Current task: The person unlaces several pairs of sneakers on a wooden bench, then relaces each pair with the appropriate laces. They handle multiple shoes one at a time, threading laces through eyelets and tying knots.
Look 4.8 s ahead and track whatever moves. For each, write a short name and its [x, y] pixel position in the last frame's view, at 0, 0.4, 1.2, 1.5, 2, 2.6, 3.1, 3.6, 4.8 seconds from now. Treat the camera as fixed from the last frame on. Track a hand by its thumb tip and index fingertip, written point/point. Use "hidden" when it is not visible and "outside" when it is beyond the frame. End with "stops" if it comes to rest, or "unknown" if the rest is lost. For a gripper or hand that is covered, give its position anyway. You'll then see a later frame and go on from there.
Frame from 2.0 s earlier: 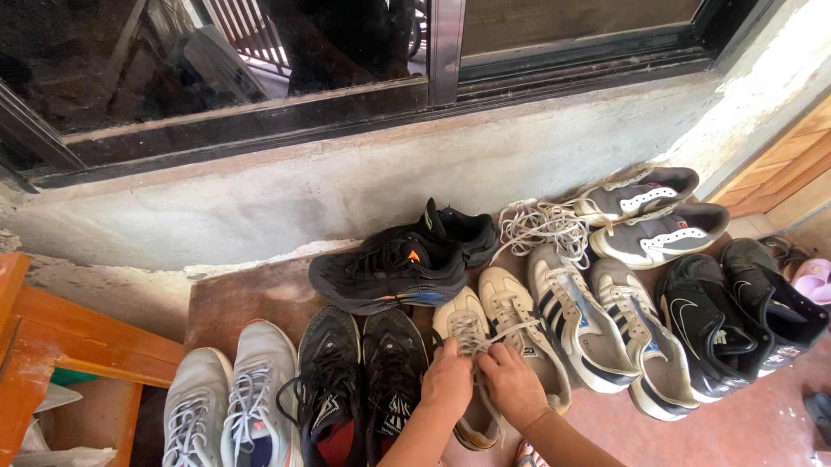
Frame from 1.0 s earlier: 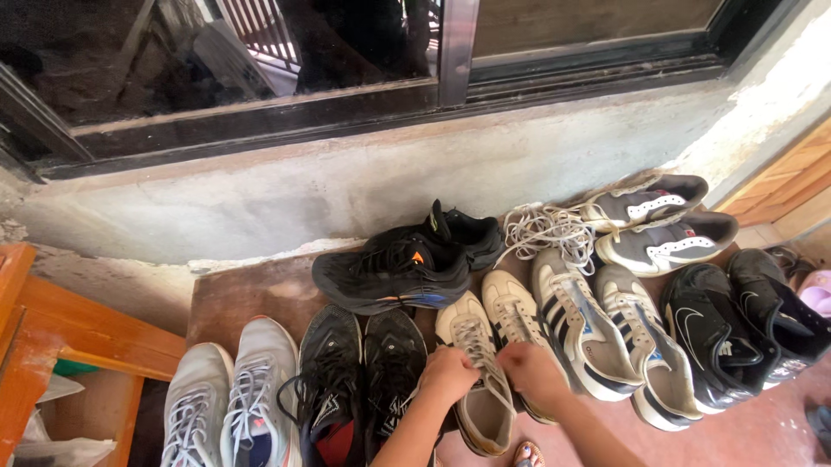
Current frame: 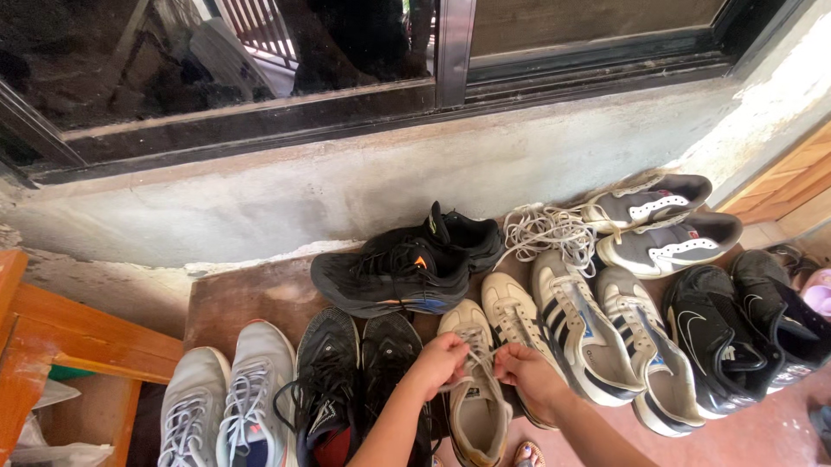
cream sneaker with black stripes: [473, 385] [484, 383] [482, 379] [479, 376] [477, 376] [491, 389] [497, 397] [497, 397] [488, 391]
off-white shoelace: [476, 359] [488, 369] [488, 379] [485, 370] [477, 359] [486, 358] [491, 361] [490, 369] [487, 371]
left hand: [468, 350]/[467, 356] [450, 360]/[443, 362] [492, 411]/[480, 417] [489, 414]/[469, 374] [477, 397]/[473, 376] [478, 367]/[471, 366] [465, 352]/[467, 359] [445, 367]/[433, 372] [481, 377]/[479, 374]
right hand: [497, 359]/[494, 367] [531, 350]/[532, 347] [535, 388]/[532, 385] [505, 404]/[501, 375] [494, 385]/[493, 370] [506, 358]/[508, 350] [515, 325]/[511, 324] [534, 306]/[537, 315] [501, 374]/[502, 371]

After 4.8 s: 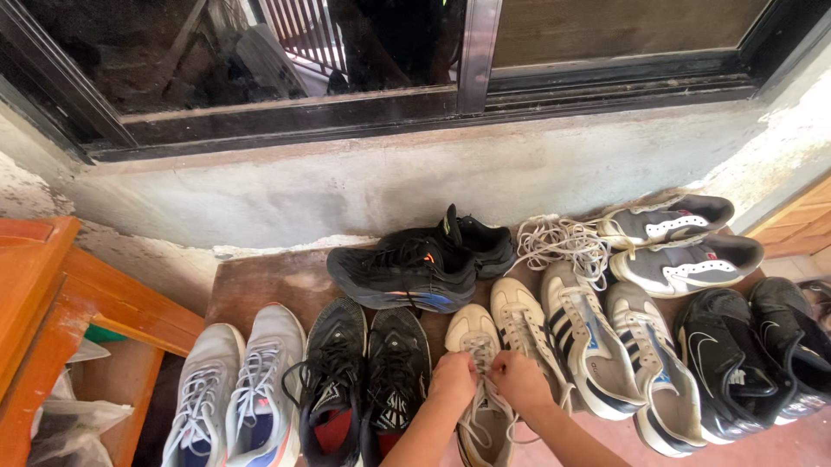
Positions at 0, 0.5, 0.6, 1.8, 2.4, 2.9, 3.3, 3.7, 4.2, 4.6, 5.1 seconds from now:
cream sneaker with black stripes: [479, 387] [487, 389] [487, 390] [486, 391] [481, 386] [481, 386] [476, 380] [483, 364] stops
off-white shoelace: [482, 368] [485, 368] [485, 366] [488, 363] [494, 370] [473, 354] [447, 345] [451, 353] [429, 344] [424, 336] [427, 348]
black sneaker with orange and blue accents: [401, 275] [401, 275] [401, 275] [401, 275] [401, 275] [401, 275] [401, 275] [401, 275] [381, 276] [286, 272] [303, 260]
black sneaker with raised tongue: [465, 244] [465, 244] [465, 244] [465, 244] [465, 244] [465, 244] [465, 244] [465, 244] [428, 230] [428, 231] [441, 251]
left hand: [474, 374]/[473, 371] [472, 355]/[472, 360] [480, 362]/[473, 362] [472, 368]/[470, 369] [455, 332]/[457, 349] [442, 311]/[423, 313] [407, 298]/[412, 310] [390, 319]/[388, 298] [336, 274]/[306, 282] [235, 274]/[216, 277] [258, 266]/[257, 259]
right hand: [494, 371]/[495, 369] [498, 351]/[498, 359] [498, 359]/[499, 358] [498, 311]/[493, 333] [544, 314]/[545, 323] [518, 345]/[524, 334] [489, 376]/[499, 353] [482, 277]/[484, 263] [416, 229]/[428, 227] [418, 220]/[427, 220] [439, 252]/[446, 249]

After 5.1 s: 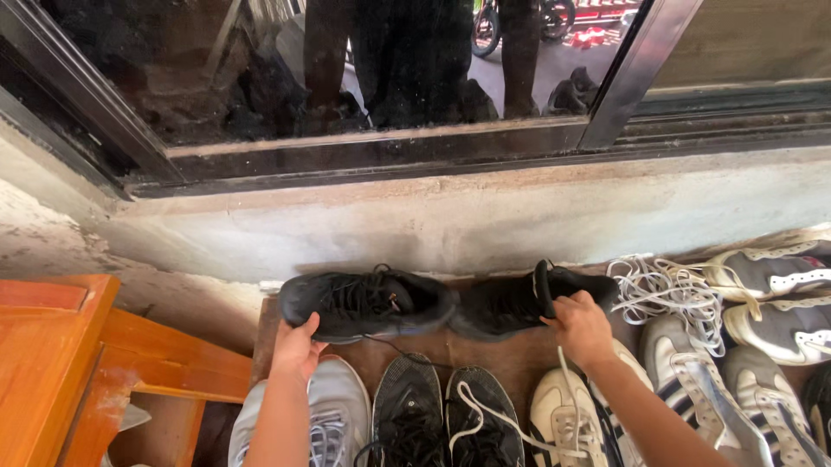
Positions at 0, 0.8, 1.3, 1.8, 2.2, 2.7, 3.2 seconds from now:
cream sneaker with black stripes: [569, 425] [569, 425] [569, 458] [554, 436] [561, 450] [566, 444] [567, 443]
off-white shoelace: [535, 442] [555, 452] [598, 462] outside [593, 452] [614, 458] [612, 444]
black sneaker with orange and blue accents: [366, 305] [352, 318] stops
black sneaker with raised tongue: [530, 302] [545, 310] stops
left hand: [317, 313]/[314, 302] [420, 329]/[429, 296] outside/[579, 455] outside outside/[582, 461] [585, 462]/[573, 445] [590, 460]/[583, 464]
right hand: [543, 316]/[551, 314] [610, 405]/[611, 398] outside [611, 463]/[604, 456] [608, 465]/[603, 461] outside [646, 392]/[642, 410]

